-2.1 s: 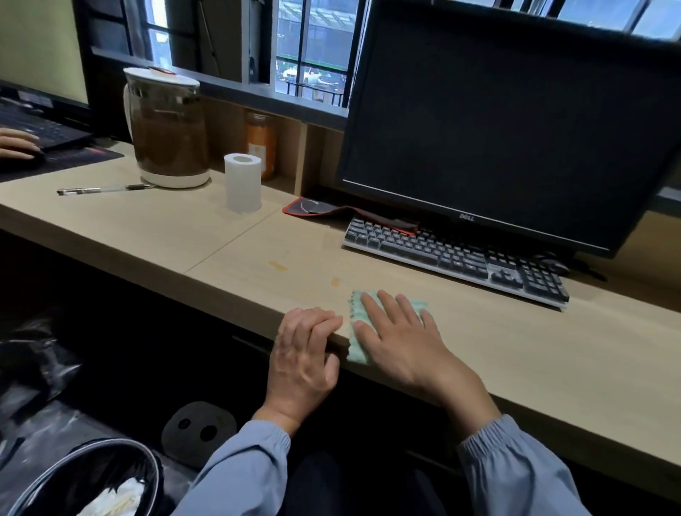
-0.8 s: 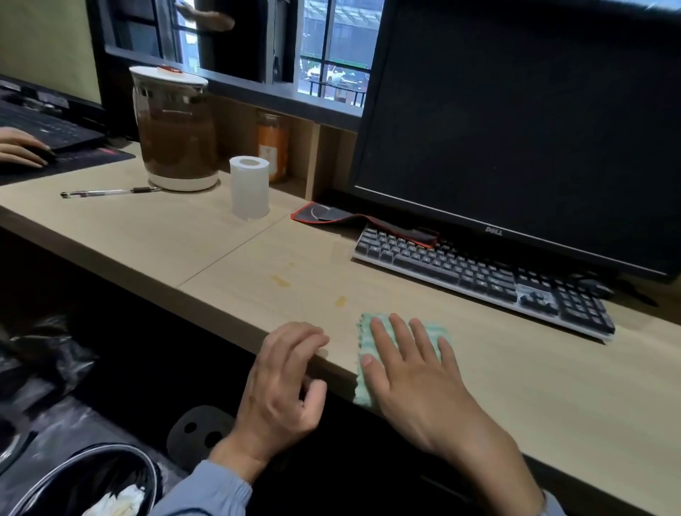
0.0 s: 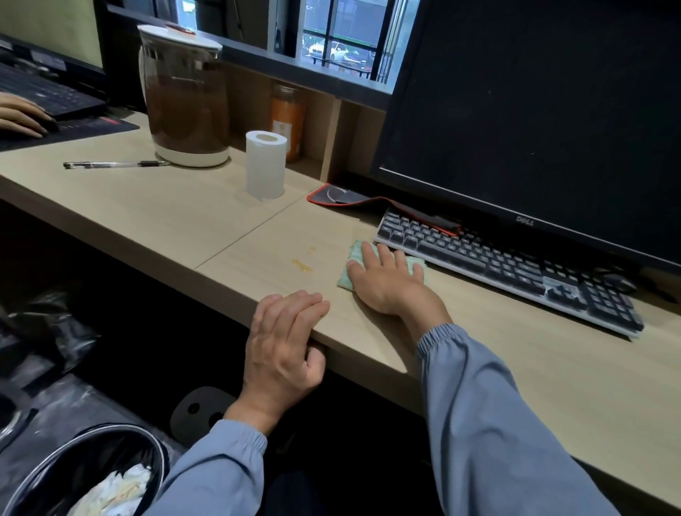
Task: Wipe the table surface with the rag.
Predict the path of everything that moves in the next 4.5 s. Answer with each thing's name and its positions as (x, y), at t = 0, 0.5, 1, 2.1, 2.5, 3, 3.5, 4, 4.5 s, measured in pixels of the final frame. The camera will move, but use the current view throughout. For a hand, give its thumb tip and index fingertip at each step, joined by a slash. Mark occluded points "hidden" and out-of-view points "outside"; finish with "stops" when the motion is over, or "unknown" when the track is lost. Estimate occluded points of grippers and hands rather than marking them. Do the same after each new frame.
light green rag: (381, 269) (380, 336) (369, 269) (365, 269) (357, 318) (343, 273) (338, 237) (335, 221) (315, 247)
left hand: (299, 347)/(317, 303) (297, 338)/(316, 302) (294, 339)/(317, 301) (296, 339)/(315, 301) (268, 274)/(276, 265) (254, 223)/(252, 230) (252, 222)/(249, 233) (247, 225)/(248, 234) (246, 221)/(248, 231)
right hand: (355, 260)/(366, 242) (347, 330)/(357, 289) (342, 262)/(353, 241) (336, 264)/(346, 241) (322, 309)/(333, 273) (311, 263)/(325, 240) (314, 231)/(329, 216) (314, 215)/(330, 204) (282, 240)/(297, 220)

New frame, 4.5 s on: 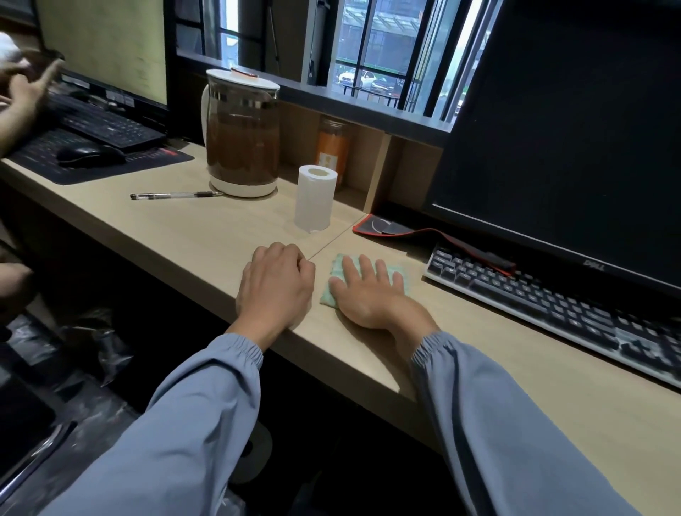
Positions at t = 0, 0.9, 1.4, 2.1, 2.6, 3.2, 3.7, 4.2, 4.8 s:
light green rag: (365, 284) (359, 256) (357, 244) (312, 314) (386, 358) (386, 268) (383, 263) (391, 351) (483, 348)
left hand: (300, 257)/(300, 266) (283, 257)/(294, 260) (280, 254)/(294, 259) (271, 240)/(276, 259) (304, 263)/(294, 263) (303, 266)/(298, 259) (310, 266)/(300, 260) (308, 271)/(301, 266) (319, 275)/(303, 267)
right hand: (334, 276)/(346, 255) (334, 249)/(348, 236) (332, 240)/(350, 229) (278, 305)/(295, 274) (348, 347)/(360, 306) (362, 260)/(378, 247) (356, 256)/(372, 243) (358, 346)/(361, 305) (449, 337)/(452, 308)

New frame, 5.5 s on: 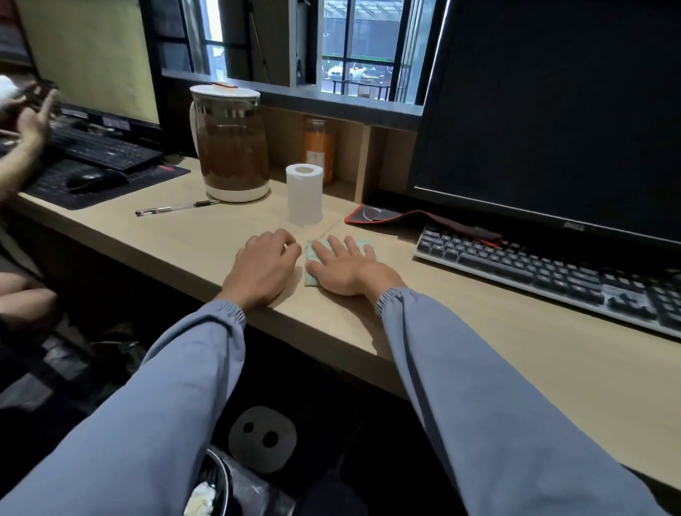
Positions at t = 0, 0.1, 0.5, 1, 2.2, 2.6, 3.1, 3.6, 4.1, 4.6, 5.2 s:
light green rag: (338, 264) (326, 274) (363, 300) (529, 329) (603, 354) (640, 370) (471, 356) (638, 453) (459, 372) outside (679, 389)
left hand: (294, 245)/(293, 250) (288, 247)/(289, 254) (294, 251)/(284, 258) (378, 286)/(373, 287) (427, 294)/(412, 286) (449, 301)/(429, 291) (435, 296)/(419, 292) (445, 299)/(427, 296) (428, 290)/(412, 294) (534, 331)/(500, 328) (672, 397)/(641, 381)
right hand: (309, 261)/(315, 241) (295, 269)/(303, 248) (332, 297)/(337, 269) (493, 320)/(495, 292) (571, 343)/(556, 310) (599, 356)/(592, 323) (440, 351)/(437, 311) (599, 437)/(582, 376) (424, 367)/(423, 326) outside (635, 377)/(624, 338)

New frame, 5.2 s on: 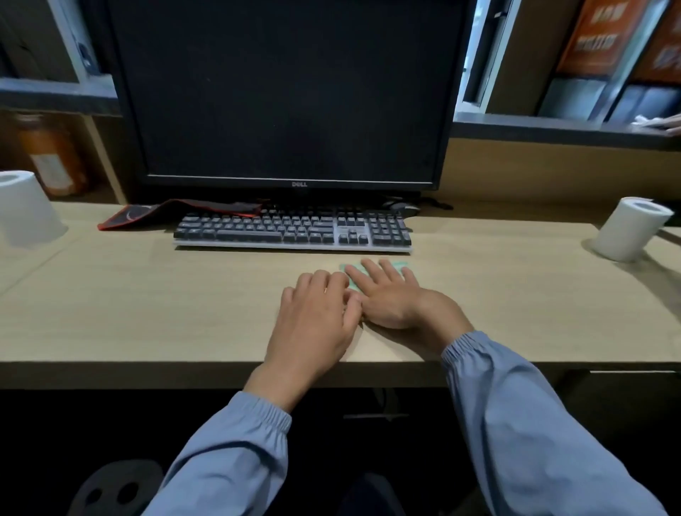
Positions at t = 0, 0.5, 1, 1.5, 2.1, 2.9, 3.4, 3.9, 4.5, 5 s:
light green rag: (377, 287) (436, 285) (479, 338) (447, 262) (450, 223) (506, 305) (521, 332) (500, 280) (462, 227) (444, 221)
left hand: (352, 296)/(342, 291) (347, 297)/(339, 288) (357, 302)/(348, 293) (426, 298)/(409, 298) (421, 296)/(406, 293) (416, 302)/(404, 296) (414, 305)/(404, 299) (423, 287)/(407, 304) (417, 289)/(391, 300) (411, 291)/(388, 304)
right hand: (346, 290)/(346, 262) (412, 281)/(410, 257) (451, 332)/(443, 298) (424, 259)/(421, 240) (433, 223)/(434, 214) (484, 302)/(473, 275) (497, 327)/(484, 295) (477, 278)/(471, 256) (442, 226)/(440, 215) (428, 219)/(430, 211)

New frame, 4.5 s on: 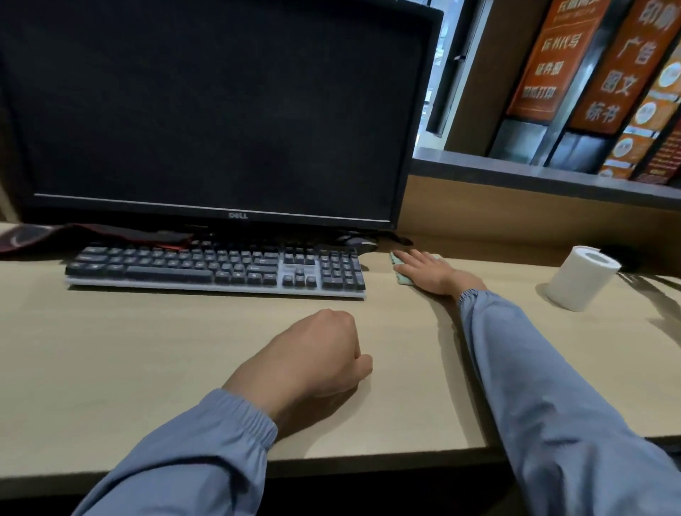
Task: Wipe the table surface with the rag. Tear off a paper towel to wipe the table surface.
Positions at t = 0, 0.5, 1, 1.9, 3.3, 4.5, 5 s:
light green rag: (419, 268) (402, 261) (414, 264) stops
white paper towel sheet: hidden hidden hidden hidden hidden (39, 254) (125, 227)
left hand: (366, 352)/(335, 366) (359, 353)/(331, 370) (291, 347)/(289, 340) outside outside outside outside
right hand: (399, 266)/(398, 252) (385, 257)/(387, 247) (365, 258)/(364, 255) outside outside (63, 186)/(37, 210) (135, 175)/(149, 220)

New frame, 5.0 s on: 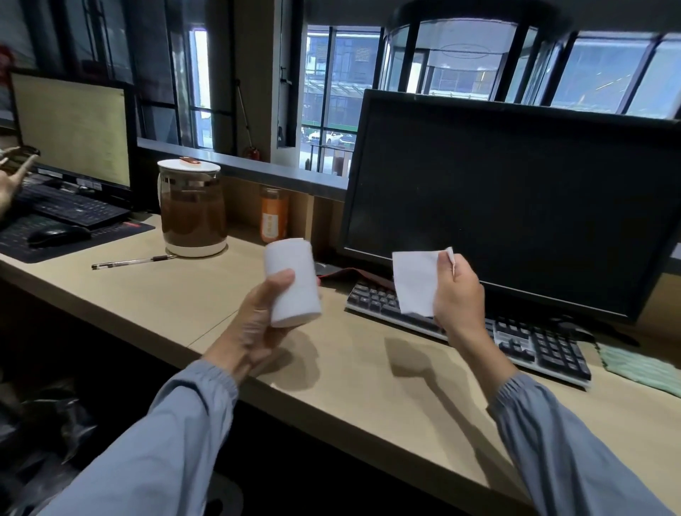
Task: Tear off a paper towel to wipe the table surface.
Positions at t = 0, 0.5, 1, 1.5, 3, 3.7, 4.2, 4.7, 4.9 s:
white paper towel roll: (293, 282) (260, 270) (255, 259) stops
white paper towel sheet: (421, 282) (362, 285) (300, 310) (288, 287) (236, 336) (248, 353) (282, 324) (307, 287) (310, 286)
left hand: (306, 280)/(307, 277) (281, 268)/(253, 250) (270, 267)/(242, 246) (243, 288)/(241, 292) (222, 287)/(236, 295) (245, 304)/(250, 312) (253, 303)/(256, 309) (260, 307)/(260, 305) (259, 305)/(260, 303)
right hand: (440, 251)/(434, 280) (371, 260)/(371, 267) (273, 317)/(281, 325) (272, 291)/(273, 281) (207, 364)/(214, 331) (222, 389)/(227, 347) (262, 342)/(263, 322) (287, 290)/(297, 286) (290, 286)/(301, 280)

